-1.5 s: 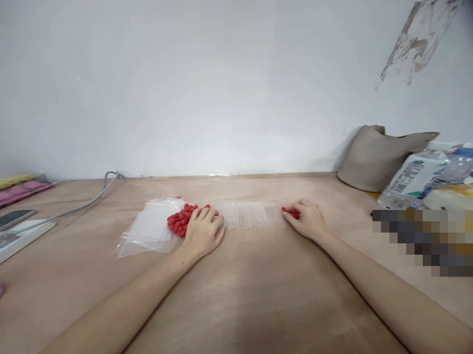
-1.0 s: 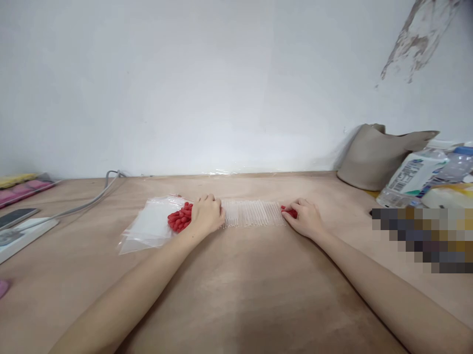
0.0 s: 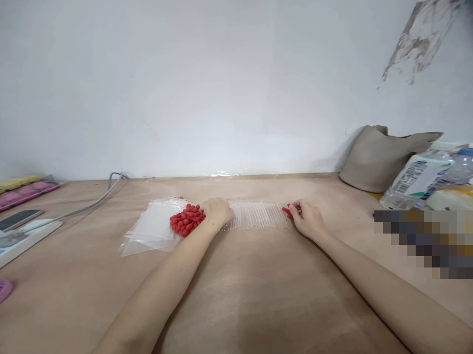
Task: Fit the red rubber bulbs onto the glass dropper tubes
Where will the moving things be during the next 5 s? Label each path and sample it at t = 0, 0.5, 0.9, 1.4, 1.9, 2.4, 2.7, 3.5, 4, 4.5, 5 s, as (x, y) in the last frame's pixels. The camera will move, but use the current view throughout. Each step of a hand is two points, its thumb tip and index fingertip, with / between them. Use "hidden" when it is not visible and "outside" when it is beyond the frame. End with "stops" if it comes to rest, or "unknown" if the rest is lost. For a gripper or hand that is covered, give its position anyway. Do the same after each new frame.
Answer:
red rubber bulb: (286, 209) (280, 208) (258, 227) (258, 228) (257, 231) (257, 233) (256, 235) (260, 233) (259, 234) (260, 235) (260, 230)
clear glass dropper tube: hidden (239, 211) (241, 227) (241, 228) (241, 231) stops
left hand: (228, 210)/(223, 208) (235, 212)/(235, 215) (232, 229)/(240, 226) (233, 230)/(241, 228) (231, 235)/(244, 232) (232, 237)/(244, 235) (235, 237)/(243, 235) (239, 238)/(246, 233) (243, 240)/(248, 234) (241, 239)/(247, 235) (242, 235)/(246, 233)
right hand: (291, 206)/(291, 210) (280, 210)/(274, 209) (259, 230)/(254, 230) (258, 230)/(254, 231) (256, 234)/(252, 235) (257, 235)/(251, 236) (255, 237)/(250, 235) (257, 237)/(254, 237) (255, 239)/(252, 237) (259, 239)/(254, 238) (257, 235)/(252, 232)

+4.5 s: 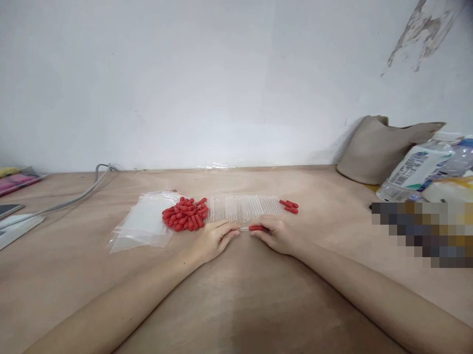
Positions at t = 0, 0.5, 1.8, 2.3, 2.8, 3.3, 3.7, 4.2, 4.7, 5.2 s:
red rubber bulb: (256, 228) (256, 223) (278, 194) stops
red rubber bulb: (293, 205) (293, 205) (293, 205) (294, 204) (294, 201) (296, 184) (257, 217) (255, 224) (256, 226) (256, 231)
clear glass dropper tube: (239, 229) (239, 226) (283, 207) stops
clear glass dropper tube: hidden hidden hidden hidden hidden (235, 202) (238, 222) (238, 224) (239, 227) (239, 229)
left hand: (237, 232)/(243, 228) (238, 229)/(242, 226) (234, 227)/(237, 224) (236, 204)/(230, 202) (238, 204)/(233, 200) (231, 203)/(232, 204) (223, 227)/(234, 222) (227, 229)/(237, 224) (227, 233)/(241, 226) (224, 232)/(241, 228)
right hand: (255, 232)/(250, 231) (253, 228)/(247, 225) (287, 201)/(295, 204) (290, 199)/(297, 205) (289, 198)/(296, 205) (290, 184)/(289, 186) (260, 219)/(251, 216) (256, 225)/(249, 225) (255, 228)/(249, 228) (256, 232)/(250, 233)

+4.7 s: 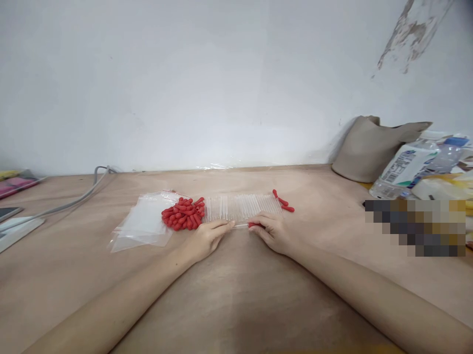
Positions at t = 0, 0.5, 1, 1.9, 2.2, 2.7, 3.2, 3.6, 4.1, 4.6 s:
red rubber bulb: (253, 224) (252, 229) (253, 225) (251, 228) (251, 229) (257, 209) (283, 184) (282, 186) (279, 194) (279, 194)
clear glass dropper tube: (237, 226) (238, 229) (237, 226) (236, 229) (236, 230) (240, 216) (286, 202) (284, 201) (282, 206) (282, 206)
left hand: (225, 232)/(239, 225) (222, 232)/(239, 227) (225, 231)/(238, 225) (229, 232)/(240, 227) (232, 232)/(241, 227) (231, 229)/(237, 212) (231, 228)/(235, 210) (232, 229)/(236, 212) (233, 229)/(237, 215) (232, 224)/(232, 216)
right hand: (252, 226)/(247, 227) (254, 231)/(248, 232) (254, 227)/(248, 227) (248, 232)/(245, 232) (246, 232)/(244, 231) (248, 212)/(250, 202) (279, 187)/(280, 188) (278, 192)/(281, 188) (282, 201)/(286, 204) (289, 200)/(291, 197)

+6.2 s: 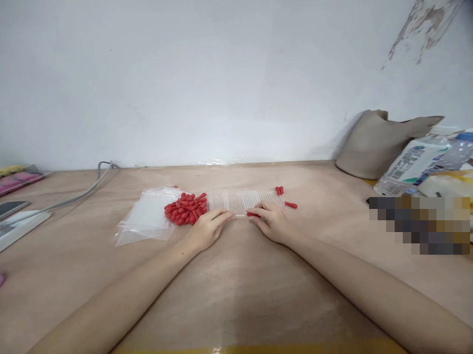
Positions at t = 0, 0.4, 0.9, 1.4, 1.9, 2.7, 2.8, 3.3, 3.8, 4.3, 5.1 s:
red rubber bulb: (252, 214) (249, 218) (249, 220) (249, 220) (252, 220) (249, 222) (250, 218) (295, 168) (291, 184) (287, 192) (287, 192)
red rubber bulb: (291, 205) (291, 205) (291, 205) (291, 205) (291, 205) (291, 205) (291, 205) (291, 205) (291, 205) (290, 205) (256, 217)
clear glass dropper tube: (236, 215) (236, 217) (236, 220) (236, 219) (237, 220) (235, 223) (235, 220) (305, 183) (298, 199) (297, 200) (296, 203)
left hand: (224, 220)/(235, 213) (226, 221)/(238, 216) (224, 222)/(241, 219) (226, 221)/(241, 218) (233, 223)/(239, 219) (236, 223)/(241, 221) (236, 222)/(241, 220) (236, 225)/(237, 202) (236, 226)/(239, 205) (237, 225)/(241, 211) (247, 199)/(236, 198)
right hand: (252, 217)/(246, 213) (251, 221)/(242, 217) (250, 222)/(244, 222) (249, 222)/(245, 222) (252, 222)/(247, 221) (246, 224)/(243, 222) (247, 222)/(244, 219) (293, 164)/(293, 164) (284, 187)/(289, 187) (291, 210)/(296, 205) (257, 218)/(262, 219)

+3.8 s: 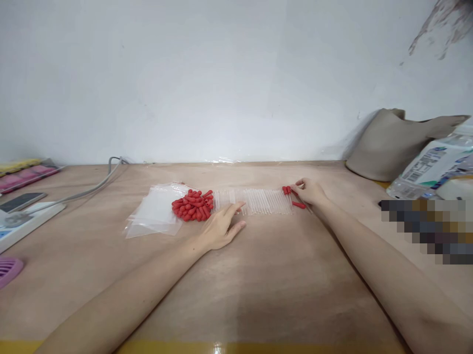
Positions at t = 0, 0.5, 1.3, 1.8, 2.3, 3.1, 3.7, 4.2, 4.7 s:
red rubber bulb: (299, 205) (297, 205) (264, 215) (263, 219) (261, 217) (261, 219) (261, 223) (261, 222) (264, 219)
left hand: (242, 224)/(245, 203) (243, 223)/(247, 209) (253, 197)/(242, 196) (245, 194)/(239, 197) (237, 218)/(242, 218) (241, 223)/(248, 219) (241, 225)/(250, 222) (242, 226)/(249, 221) (242, 223)/(246, 218)
right hand: (291, 187)/(296, 187) (298, 210)/(303, 205) (264, 216)/(268, 217) (262, 222)/(257, 216) (262, 221)/(254, 218) (259, 223)/(254, 222) (260, 225)/(256, 224) (260, 225)/(256, 224) (262, 222)/(256, 220)

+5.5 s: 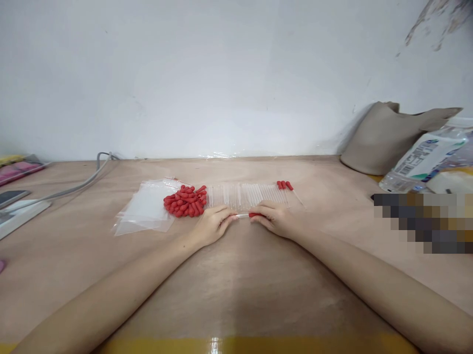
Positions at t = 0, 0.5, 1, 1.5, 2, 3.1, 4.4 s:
red rubber bulb: (254, 214) (255, 216) (254, 218) (253, 217) (290, 167) (286, 181) (286, 182)
clear glass dropper tube: (238, 216) (238, 217) (238, 219) (238, 218) (290, 189) (290, 196) (290, 196)
left hand: (236, 217)/(239, 216) (236, 221)/(241, 217) (237, 223)/(242, 218) (239, 221)/(244, 216) (236, 219)/(237, 196) (236, 220)/(241, 208) (210, 196)/(207, 196)
right hand: (254, 218)/(248, 215) (255, 219)/(249, 217) (251, 222)/(247, 220) (250, 220)/(246, 219) (283, 167)/(285, 168) (283, 186)/(290, 186) (254, 200)/(255, 202)

